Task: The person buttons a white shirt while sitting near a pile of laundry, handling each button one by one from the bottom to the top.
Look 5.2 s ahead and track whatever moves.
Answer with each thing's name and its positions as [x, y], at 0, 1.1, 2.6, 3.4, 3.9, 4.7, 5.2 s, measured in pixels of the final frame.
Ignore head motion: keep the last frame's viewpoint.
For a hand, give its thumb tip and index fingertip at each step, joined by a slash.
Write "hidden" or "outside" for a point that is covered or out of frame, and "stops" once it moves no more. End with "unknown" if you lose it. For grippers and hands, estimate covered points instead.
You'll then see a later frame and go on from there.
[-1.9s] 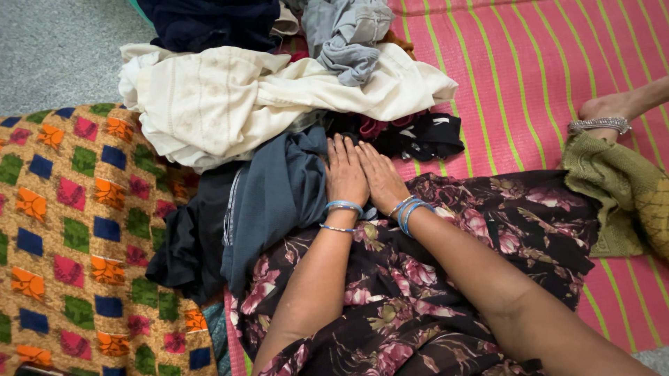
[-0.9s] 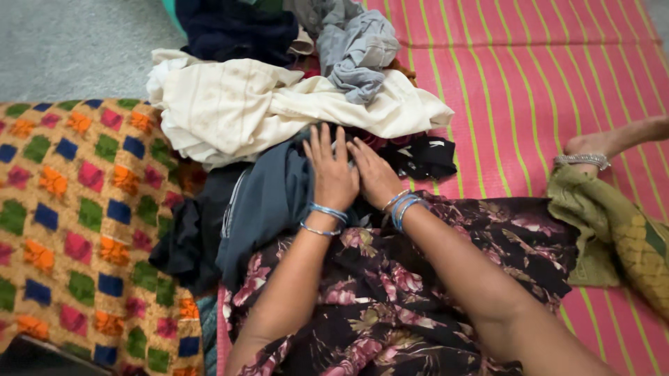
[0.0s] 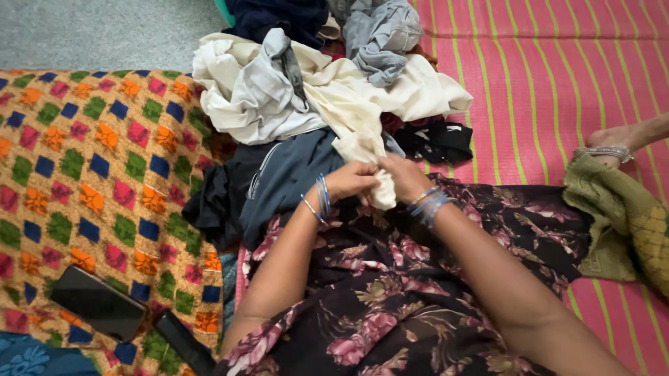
white button-up shirt with grey-green hem: [261, 96] [369, 148] [430, 166] [423, 172] [417, 171] [439, 163] [483, 191]
olive and mustard patterned cloth: [621, 219] [621, 219] [649, 229] [663, 239] outside outside outside
cream garment: [355, 110] [298, 89] stops
left hand: [377, 183]/[380, 185] [427, 217]/[422, 199] [366, 176]/[369, 146] [357, 184]/[365, 146] [353, 186]/[360, 152] [356, 186]/[361, 154] [403, 216]/[418, 187]
right hand: [378, 178]/[373, 164] [448, 128]/[431, 122] [622, 190]/[621, 185] outside outside [589, 196]/[598, 195] [425, 206]/[437, 156]

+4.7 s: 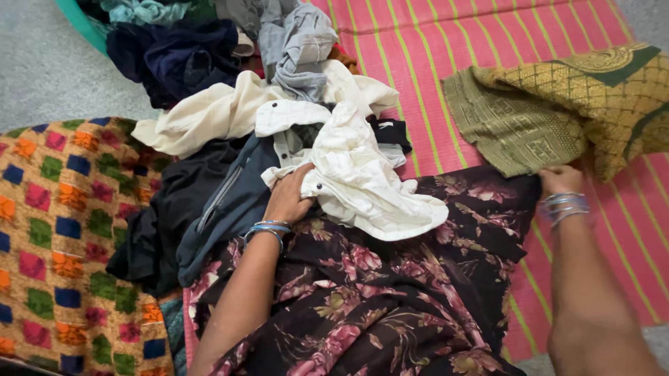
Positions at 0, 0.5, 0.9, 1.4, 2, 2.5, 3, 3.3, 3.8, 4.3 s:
white button-up shirt with grey-green hem: [350, 167] [344, 156] [365, 179] [464, 163] [408, 162] [394, 178] [387, 184] [384, 176] [401, 184] [456, 31]
left hand: [313, 196]/[311, 164] [355, 218]/[362, 188] [315, 220]/[322, 193] [353, 146]/[368, 145] [255, 182]/[282, 162] [406, 270]/[408, 209] [356, 236]/[360, 208] [395, 272]/[426, 224] [363, 195]/[394, 172] outside
right hand: [536, 165]/[544, 162] [378, 203]/[374, 155] [417, 192]/[420, 175] [535, 135]/[519, 110] [518, 219]/[511, 199] [435, 251]/[428, 218] [501, 246]/[487, 220] [459, 247]/[451, 240] [425, 221]/[429, 214] outside

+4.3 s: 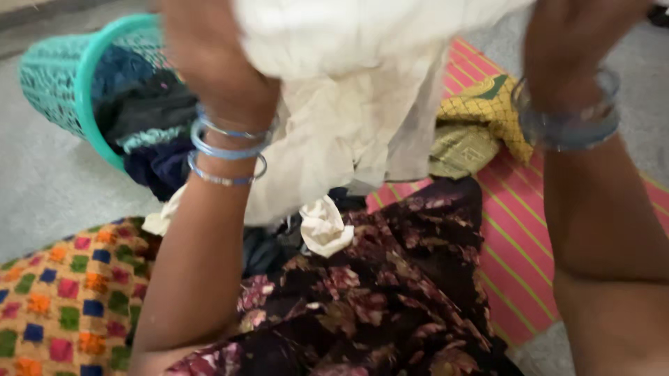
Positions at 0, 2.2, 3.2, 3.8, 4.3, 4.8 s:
white button-up shirt with grey-green hem: [350, 89] [318, 184] [330, 184] [324, 188] [336, 173] [345, 173]
left hand: [279, 34]/[234, 2] [257, 196]/[232, 180] outside outside [282, 268]/[256, 267] [222, 163]/[219, 157]
right hand: [447, 19]/[458, 11] [385, 140]/[392, 114] [464, 172]/[458, 170] [440, 184]/[442, 177] [510, 133]/[505, 136] [589, 133]/[578, 144]

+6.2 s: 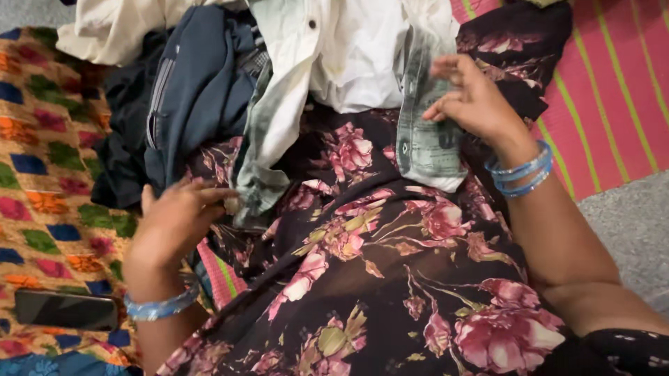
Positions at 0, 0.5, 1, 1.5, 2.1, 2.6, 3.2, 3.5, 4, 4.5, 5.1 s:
white button-up shirt with grey-green hem: [345, 73] [355, 82] [351, 72] [340, 33] [354, 88] [356, 83] [360, 61] [355, 66] [354, 82] stops
left hand: [221, 210]/[235, 191] [343, 192]/[349, 180] [310, 144]/[301, 135] [337, 127]/[327, 125] [363, 137]/[352, 136] [360, 144]/[360, 138] [347, 136]/[354, 124] [356, 145]/[350, 130] [360, 138]/[350, 129] [366, 144]/[355, 134] [360, 136]/[350, 131]
right hand: [443, 103]/[439, 63] [450, 106]/[442, 105] [394, 134]/[409, 126] [376, 119]/[385, 93] [382, 139]/[380, 134] [379, 146]/[376, 139] [388, 121]/[396, 121] [368, 139]/[376, 134] [375, 144]/[378, 136] [386, 143]/[380, 140] [368, 145]/[376, 138]

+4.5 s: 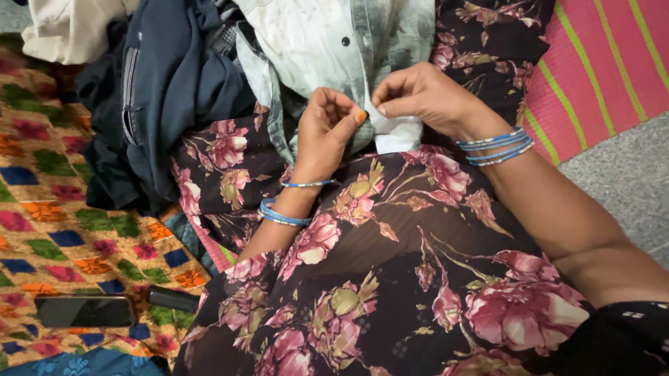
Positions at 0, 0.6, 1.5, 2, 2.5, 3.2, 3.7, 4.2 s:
white button-up shirt with grey-green hem: [340, 47] [339, 48] [337, 47] [336, 44] [337, 38] [330, 37] [335, 17] [324, 22]
left hand: [360, 114]/[347, 105] [353, 107]/[342, 103] [356, 117]/[353, 119] [355, 122]/[356, 128] [362, 132]/[353, 128] [356, 112]/[356, 109] [342, 74]/[334, 79] [341, 77]/[331, 86]
right hand: [380, 110]/[373, 108] [362, 114]/[370, 106] [365, 125]/[369, 116] [369, 119]/[369, 119] [371, 121]/[372, 124] [378, 70]/[377, 68] [373, 73]/[372, 70] [364, 74]/[364, 65]

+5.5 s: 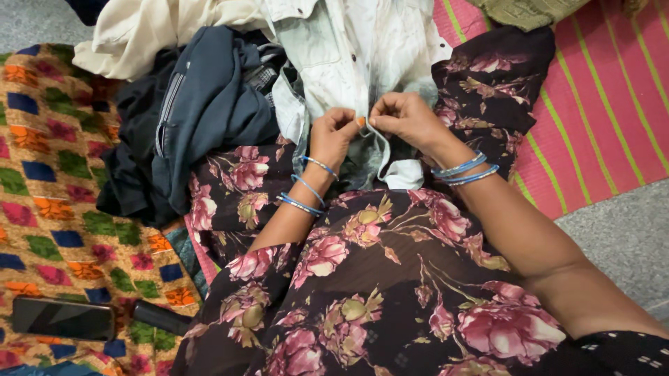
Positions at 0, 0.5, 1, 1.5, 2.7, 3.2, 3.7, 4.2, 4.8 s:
white button-up shirt with grey-green hem: [355, 68] [355, 66] [353, 66] [353, 67] [356, 63] [341, 44] [359, 22] [346, 23] [352, 60]
left hand: [362, 120]/[359, 120] [357, 120]/[363, 125] [354, 124]/[357, 126] [357, 125]/[359, 130] [356, 132]/[356, 138] [369, 146]/[363, 148] [381, 89]/[361, 80] [380, 84]/[371, 84] [356, 96]/[350, 101]
right hand: [373, 121]/[374, 121] [364, 129]/[372, 124] [363, 134]/[369, 125] [365, 135]/[370, 130] [369, 135]/[371, 138] [366, 96]/[379, 97] [388, 96]/[394, 95] [393, 79]/[396, 71] [375, 101]/[372, 93]

